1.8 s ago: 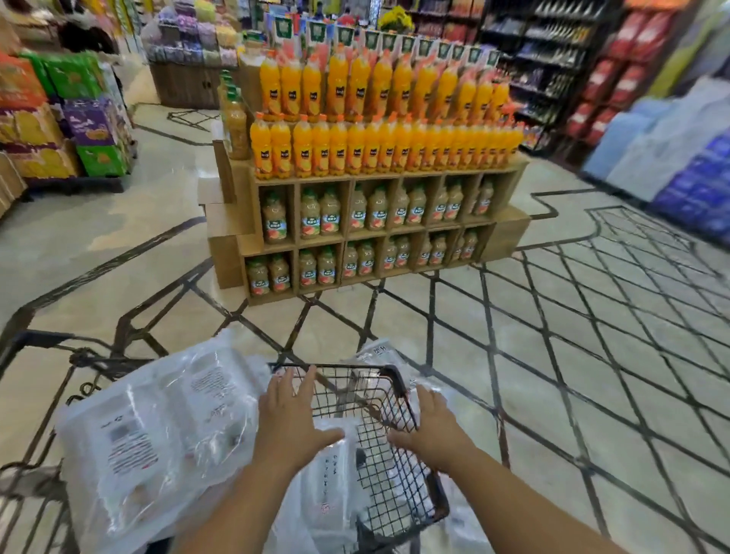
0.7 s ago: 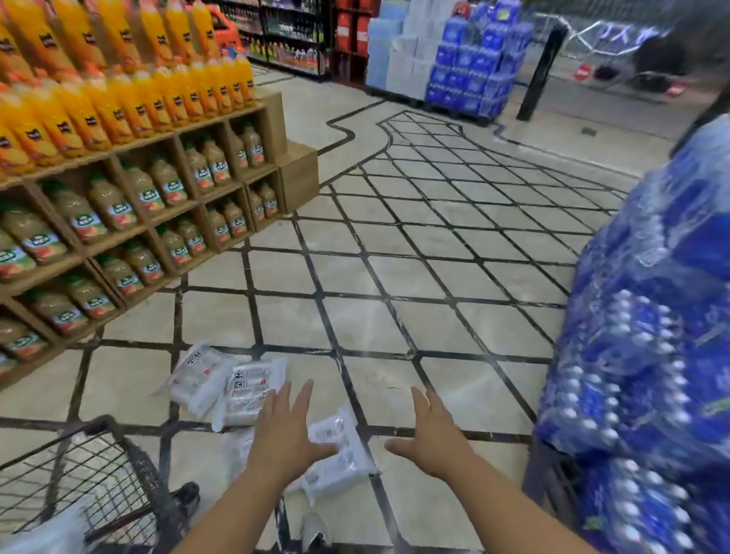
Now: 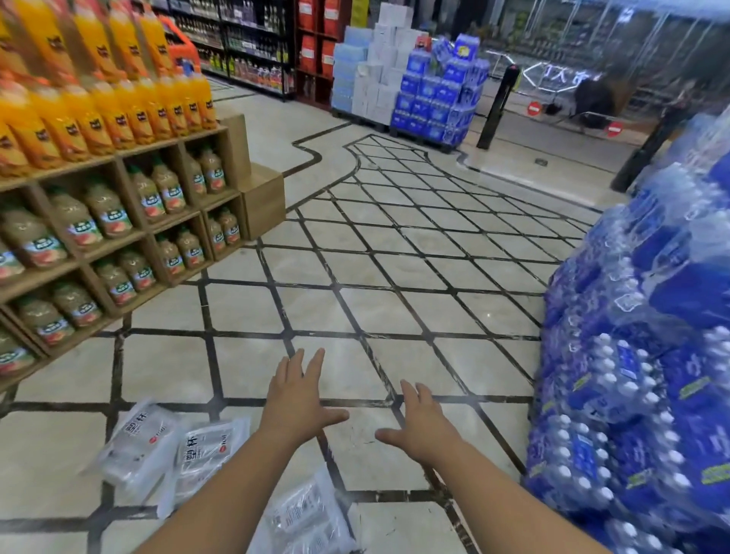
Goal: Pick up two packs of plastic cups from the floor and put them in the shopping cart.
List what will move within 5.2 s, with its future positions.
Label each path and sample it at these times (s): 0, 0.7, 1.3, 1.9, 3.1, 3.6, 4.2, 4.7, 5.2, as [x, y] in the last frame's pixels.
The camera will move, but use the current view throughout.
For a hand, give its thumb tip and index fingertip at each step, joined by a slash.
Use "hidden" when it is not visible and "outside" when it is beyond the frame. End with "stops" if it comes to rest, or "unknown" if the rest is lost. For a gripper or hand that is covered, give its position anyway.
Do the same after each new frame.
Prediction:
clear pack of plastic cups: [303, 521] [303, 521] [303, 521] [311, 521] [264, 410] [203, 389] [50, 532] outside outside
left hand: [349, 406]/[317, 342] [303, 368]/[247, 350] [302, 485]/[252, 512] [306, 537]/[274, 549] [276, 401]/[198, 427] [220, 387]/[99, 426] outside outside outside
right hand: [377, 430]/[406, 377] [333, 372]/[328, 337] [332, 460]/[323, 435] [321, 530]/[333, 495] [290, 399]/[278, 354] [244, 382]/[228, 323] [102, 533]/[68, 441] outside outside

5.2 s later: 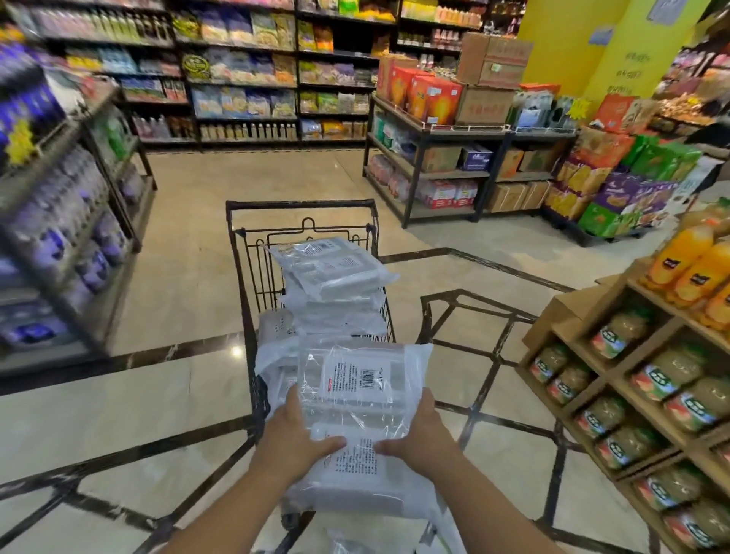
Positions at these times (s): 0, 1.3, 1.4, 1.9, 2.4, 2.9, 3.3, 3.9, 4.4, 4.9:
clear pack of plastic cups: [358, 423] [331, 422] [330, 421] [313, 382] stops
clear pack of plastic cups: outside outside outside outside outside outside outside outside outside [546, 552]
left hand: [350, 441]/[296, 379] [305, 405]/[279, 358] [315, 400]/[297, 349] [395, 440]/[409, 384] [448, 548]/[478, 483] outside/[385, 534] outside outside outside/[414, 527] outside/[490, 444]
right hand: [368, 449]/[418, 388] [338, 412]/[363, 384] [342, 409]/[372, 382] [421, 477]/[476, 453] outside outside outside outside outside outside

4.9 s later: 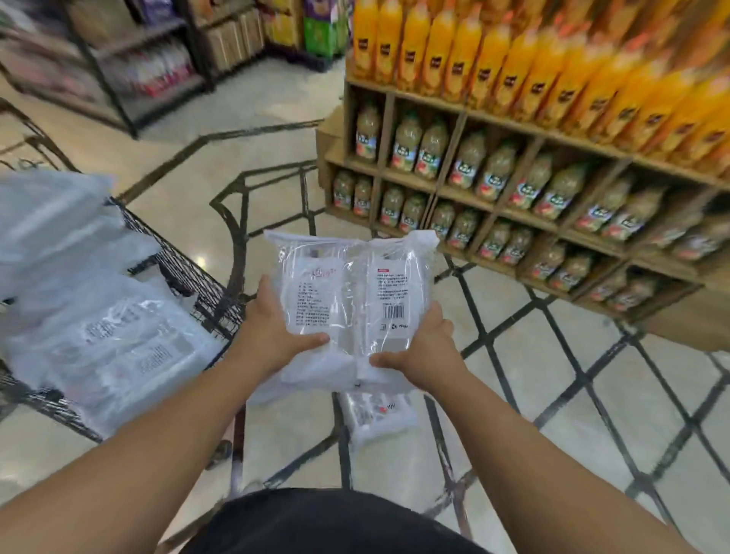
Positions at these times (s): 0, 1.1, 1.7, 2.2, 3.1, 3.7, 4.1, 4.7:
clear pack of plastic cups: [348, 308] [165, 306] [111, 328] [90, 323] [151, 348] [148, 335] [155, 337] [155, 337]
left hand: [331, 341]/[273, 270] [120, 327]/[22, 301] [57, 350]/outside [49, 341]/outside [120, 339]/[24, 380] [97, 309]/outside [116, 325]/[45, 296] [270, 364]/[249, 304]
right hand: [369, 356]/[431, 300] [180, 327]/[243, 253] [117, 336]/[167, 264] [102, 319]/[136, 248] [165, 318]/[165, 268] [151, 292]/[154, 245] [183, 326]/[220, 280] [324, 395]/[372, 358]

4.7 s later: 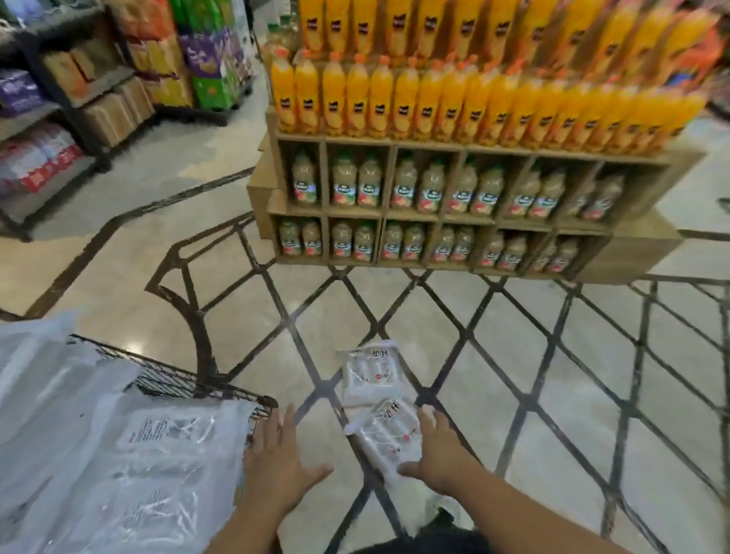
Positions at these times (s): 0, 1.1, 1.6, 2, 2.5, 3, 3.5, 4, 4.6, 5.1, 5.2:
clear pack of plastic cups: [390, 436] [390, 436] [386, 438] [387, 430] [387, 352] [344, 349] [244, 416] [165, 469] [155, 483] [155, 482] [158, 477]
left hand: [333, 456]/[284, 400] [400, 441]/[362, 433] [392, 440]/[358, 441] [389, 428]/[348, 420] [405, 347]/[342, 333] [377, 362]/[289, 345] [229, 489]/[77, 547] [131, 549]/outside [106, 485]/outside [82, 493]/outside [83, 496]/outside
right hand: [396, 463]/[420, 405] [440, 417]/[441, 388] [408, 433]/[410, 403] [410, 417]/[413, 386] [435, 340]/[439, 301] [414, 341]/[396, 286] [293, 440]/[268, 353] [187, 472]/[146, 406] [147, 428]/[124, 378] [133, 436]/[114, 383] [131, 436]/[111, 381]

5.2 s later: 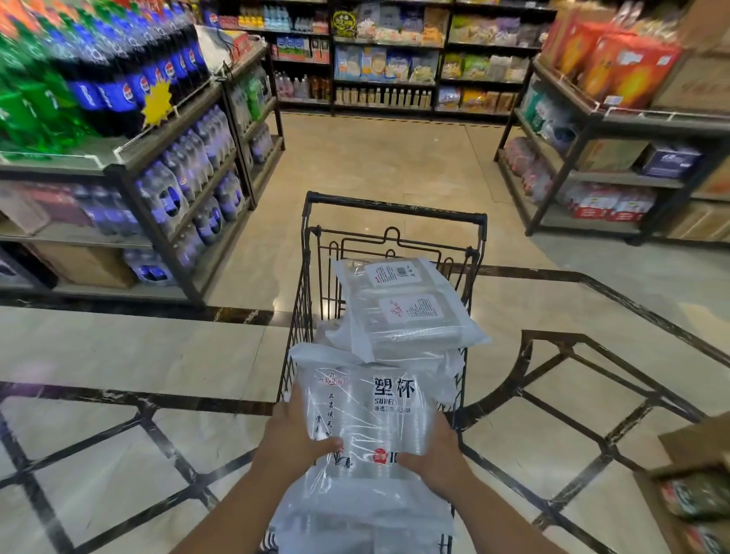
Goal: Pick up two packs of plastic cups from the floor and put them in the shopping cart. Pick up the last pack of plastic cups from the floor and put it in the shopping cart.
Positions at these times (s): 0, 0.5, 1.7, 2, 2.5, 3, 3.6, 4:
clear pack of plastic cups: [367, 428] [381, 431] [307, 378] stops
left hand: [345, 441]/[294, 375] [332, 427]/[294, 349] outside outside outside outside outside outside
right hand: [391, 455]/[437, 404] [395, 447]/[439, 405] outside outside outside outside outside outside

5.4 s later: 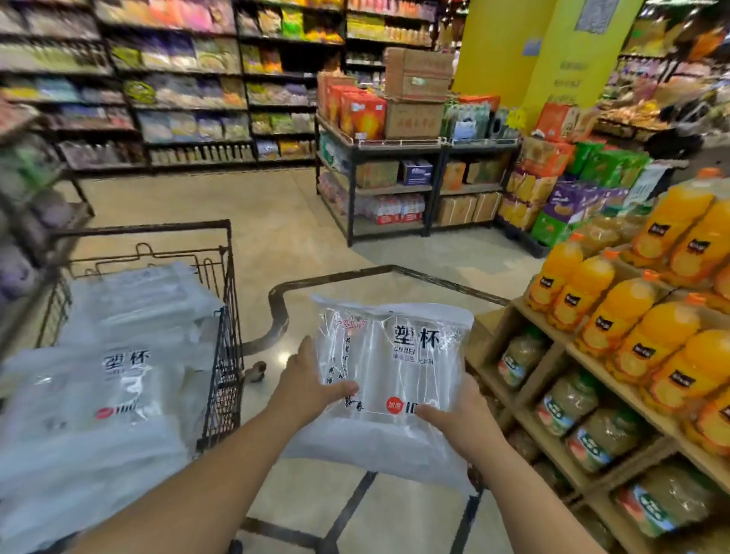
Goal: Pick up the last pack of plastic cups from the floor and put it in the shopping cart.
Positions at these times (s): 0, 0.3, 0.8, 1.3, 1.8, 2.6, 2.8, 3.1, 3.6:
clear pack of plastic cups: [388, 383] [302, 408] [131, 426] [90, 390] [114, 348] [111, 355] [110, 350] [100, 343] [80, 346]
left hand: [360, 386]/[312, 332] [258, 422]/[192, 371] [56, 450]/outside [1, 400]/outside [54, 348]/outside [46, 354]/outside [40, 355]/outside [29, 359]/outside outside
right hand: [416, 406]/[454, 369] [323, 433]/[350, 377] [145, 435]/[199, 383] [83, 389]/[148, 343] [120, 340]/[164, 312] [114, 351]/[169, 324] [111, 350]/[174, 316] [98, 355]/[152, 301] [82, 343]/[126, 291]

